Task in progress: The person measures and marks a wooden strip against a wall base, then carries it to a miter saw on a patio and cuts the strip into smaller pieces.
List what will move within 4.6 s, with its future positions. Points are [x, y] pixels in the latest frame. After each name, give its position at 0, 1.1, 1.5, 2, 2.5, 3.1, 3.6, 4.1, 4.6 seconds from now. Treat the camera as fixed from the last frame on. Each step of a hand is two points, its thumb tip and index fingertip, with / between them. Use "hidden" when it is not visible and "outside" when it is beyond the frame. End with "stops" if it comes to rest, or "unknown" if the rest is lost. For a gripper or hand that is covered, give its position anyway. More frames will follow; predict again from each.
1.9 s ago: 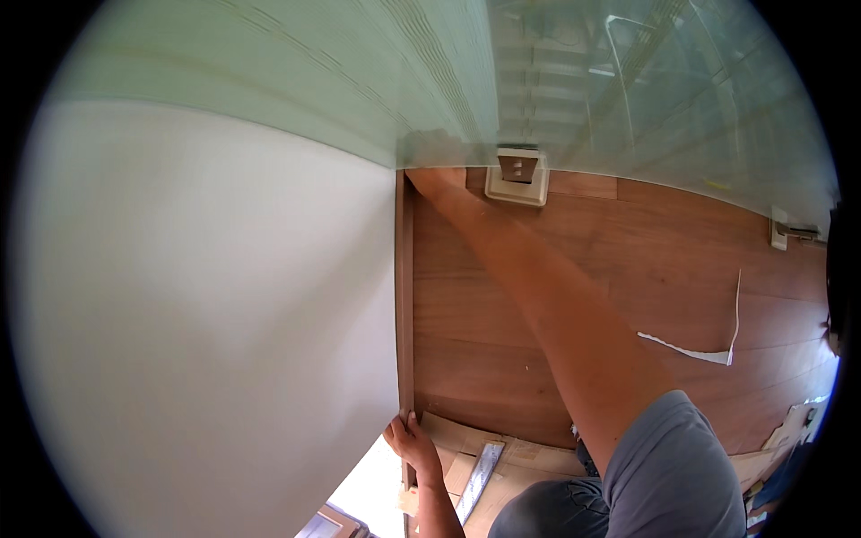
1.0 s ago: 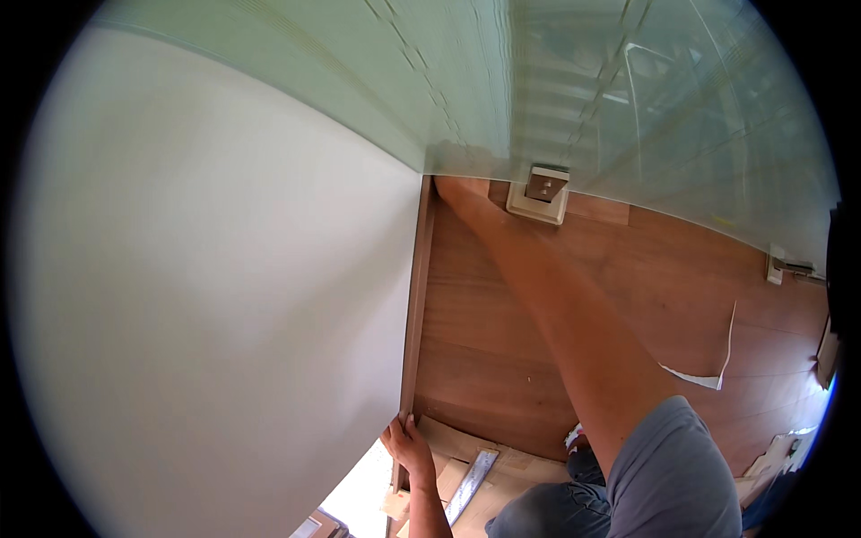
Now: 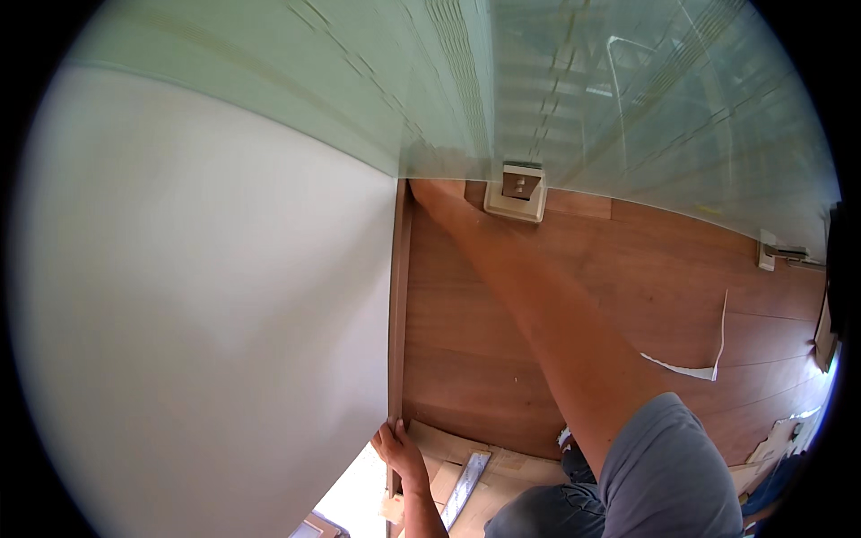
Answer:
long brown wooden strip: [397, 325] [399, 349] [401, 356] [403, 350] [401, 359] [401, 372] [402, 382] [401, 393] [402, 396]
red pencil: hidden [590, 429] [590, 429] [590, 429] [590, 429] [589, 427] [444, 480] [386, 459] [377, 479]
left hand: [398, 424]/[393, 426] [402, 414]/[381, 409] [404, 418]/[392, 422] [403, 410]/[385, 408] [399, 409]/[387, 406] [403, 392]/[394, 398] [407, 392]/[394, 398] [402, 397]/[394, 399] [401, 397]/[393, 400]
right hand: [414, 157]/[420, 159] [412, 142]/[422, 137] [413, 140]/[427, 134] [418, 141]/[430, 141] [441, 231]/[437, 205] [608, 414]/[604, 409] [467, 432]/[465, 426] [401, 406]/[399, 402] [402, 407]/[400, 403]

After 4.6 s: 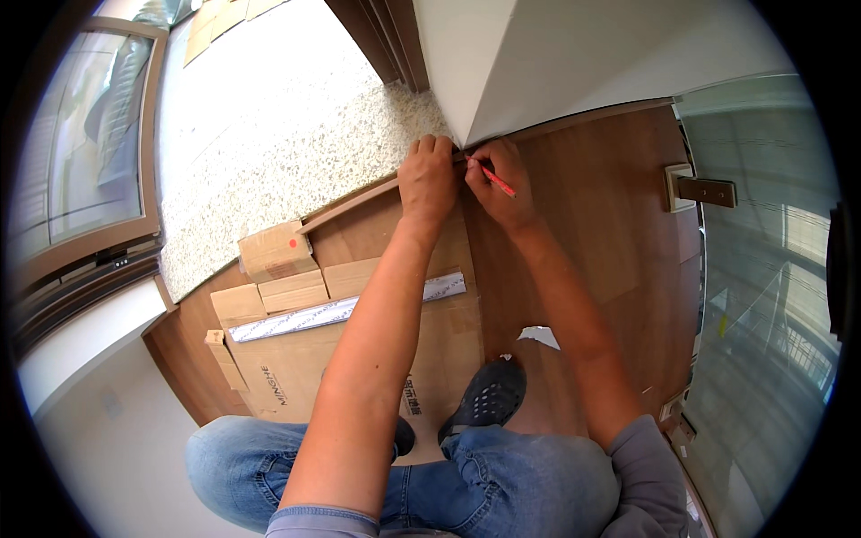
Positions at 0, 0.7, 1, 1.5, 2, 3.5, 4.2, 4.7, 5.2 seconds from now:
long brown wooden strip: [460, 157] [460, 158] [475, 154] [513, 140] [504, 136] [499, 242] [316, 305] [293, 337] [229, 413]
brown strip with white printed backing: [339, 311] [339, 311] [339, 311] [339, 311] [339, 311] [339, 311] [339, 311] [304, 341] [413, 359]
red pencil: [494, 179] [505, 183] [533, 300] [686, 312] [686, 312] [686, 312] [541, 362] [364, 373] hidden
left hand: [456, 157]/[449, 151] [456, 161]/[447, 153] [454, 167]/[440, 147] [453, 169]/[441, 142] [439, 173]/[431, 159] [379, 328]/[374, 322] [232, 347]/[223, 338] [224, 417]/[213, 414] [210, 475]/[202, 470]
right hand: [471, 163]/[479, 159] [476, 175]/[483, 171] [510, 323]/[513, 314] [654, 120]/[676, 114] [646, 109]/[670, 100] [641, 127]/[640, 129] [544, 318]/[550, 306] [423, 316]/[415, 300] [587, 381]/[597, 358]

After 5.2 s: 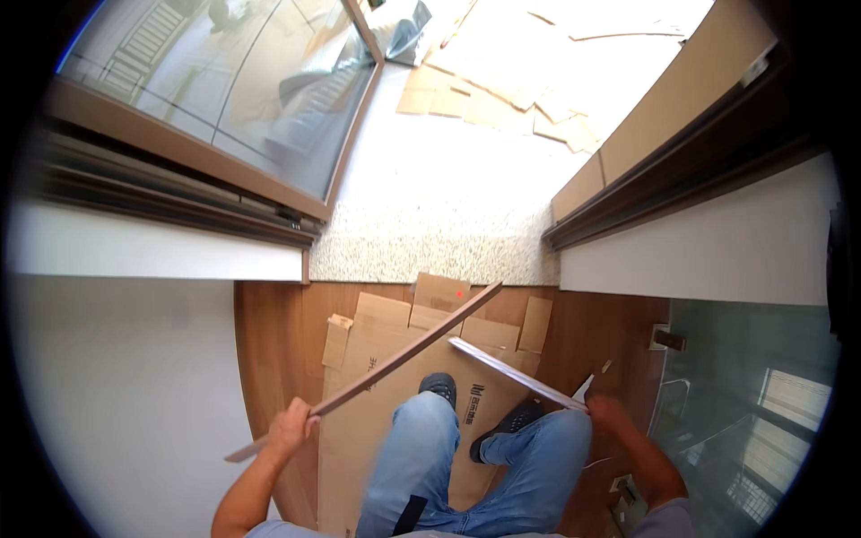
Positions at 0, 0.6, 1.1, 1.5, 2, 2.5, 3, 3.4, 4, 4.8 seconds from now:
long brown wooden strip: [370, 378] [320, 414] [332, 70] outside hidden outside outside outside outside [697, 42]
brown strip with white printed backing: [518, 374] [596, 445] [536, 371] [551, 139] [551, 80] outside outside outside outside [652, 20]
left hand: [319, 419]/[309, 413] [277, 513]/[268, 494] [242, 173]/[249, 160] outside unknown
right hand: [582, 419]/[589, 408] [599, 534]/[609, 530] [527, 466]/[536, 471] [568, 175]/[573, 213] [509, 67]/[521, 97] outside outside outside outside [650, 17]/[646, 17]

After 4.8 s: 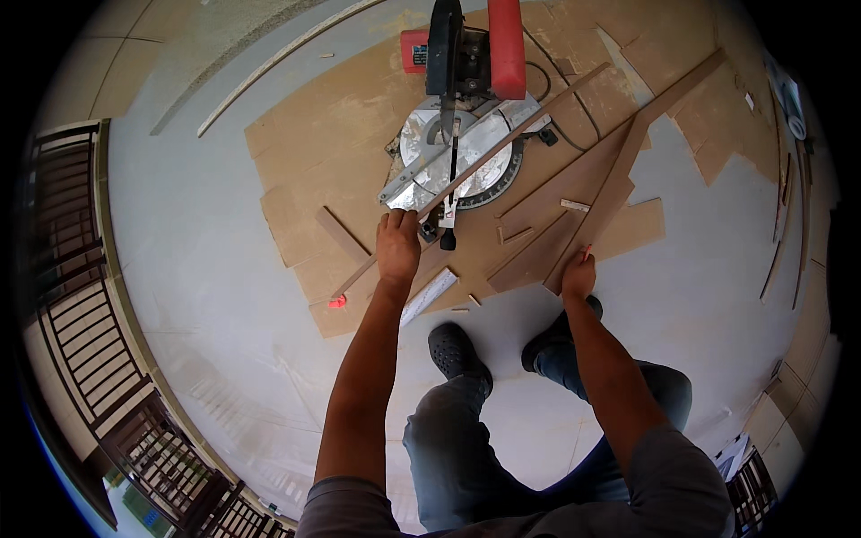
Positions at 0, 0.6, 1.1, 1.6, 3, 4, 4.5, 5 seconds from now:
long brown wooden strip: [464, 175] [470, 143] [468, 140] [460, 146] [459, 147] [513, 118] [543, 103] [526, 115]
brown strip with white printed backing: [596, 215] [569, 238] stops
red pencil: [587, 252] [621, 175] hidden hidden hidden [492, 138] [485, 220] [525, 133]
red and silver miter saw: [460, 114] [460, 114] [460, 114] [465, 133] [463, 171] [456, 170] [459, 156] [484, 135]
left hand: [416, 225]/[415, 214] [432, 166]/[423, 158] [426, 171]/[413, 168] [424, 169]/[410, 166] [423, 167]/[408, 166] [421, 168]/[411, 164] [427, 169]/[416, 165] [439, 165]/[427, 161]
right hand: [582, 249]/[581, 253] [618, 170]/[616, 163] outside [493, 42]/[502, 48] [490, 102]/[509, 85] [483, 157]/[502, 135] [471, 200]/[495, 181] outside

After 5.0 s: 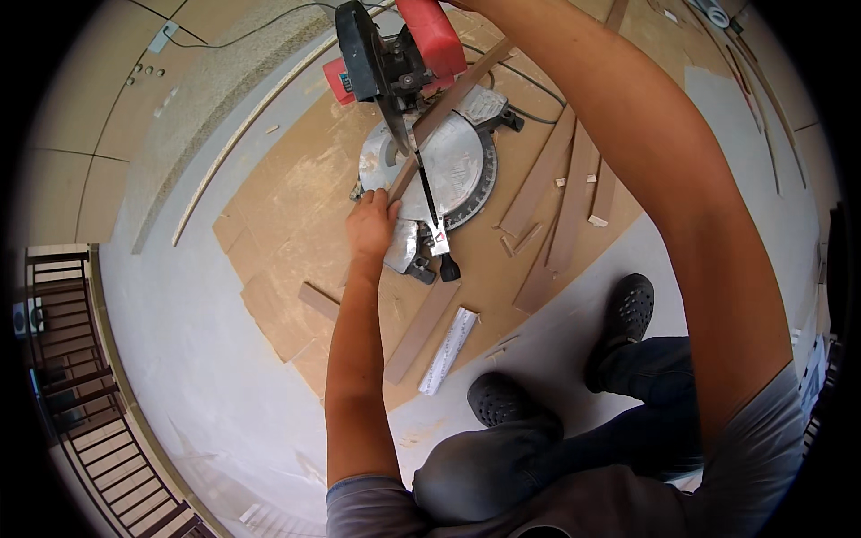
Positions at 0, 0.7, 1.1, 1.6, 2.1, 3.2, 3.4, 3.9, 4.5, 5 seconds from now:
long brown wooden strip: [457, 91] [454, 81] [568, 112] [632, 182] stops
brown strip with white printed backing: [573, 195] [573, 195] [573, 195] [573, 195] [565, 196] [548, 234] [527, 248] [524, 248] [494, 277] [426, 353]
red pencil: [468, 116] [472, 64] [557, 91] [619, 142] [566, 128] [580, 144] [583, 154] [580, 159] [571, 229] [533, 316]
red and silver miter saw: [420, 121] [410, 174] stops
short brown wooden offcut: hidden [380, 203] [368, 218] [344, 304] [382, 361] stops
left hand: [399, 201]/[384, 202] [379, 224]/[366, 226] [365, 237]/[355, 216] [341, 308]/[331, 284] [378, 368]/[374, 349] [434, 360]/[434, 351] [446, 358]/[446, 350] [486, 358]/[480, 351] [444, 336]/[445, 322] [438, 343]/[444, 325]
right hand: outside [456, 65]/[458, 76] [542, 98]/[558, 97] [616, 148]/[629, 144] [552, 140]/[576, 141] [556, 146]/[563, 158] [564, 152]/[566, 168] [566, 157]/[569, 173] [552, 214]/[548, 231] [518, 333]/[522, 361]

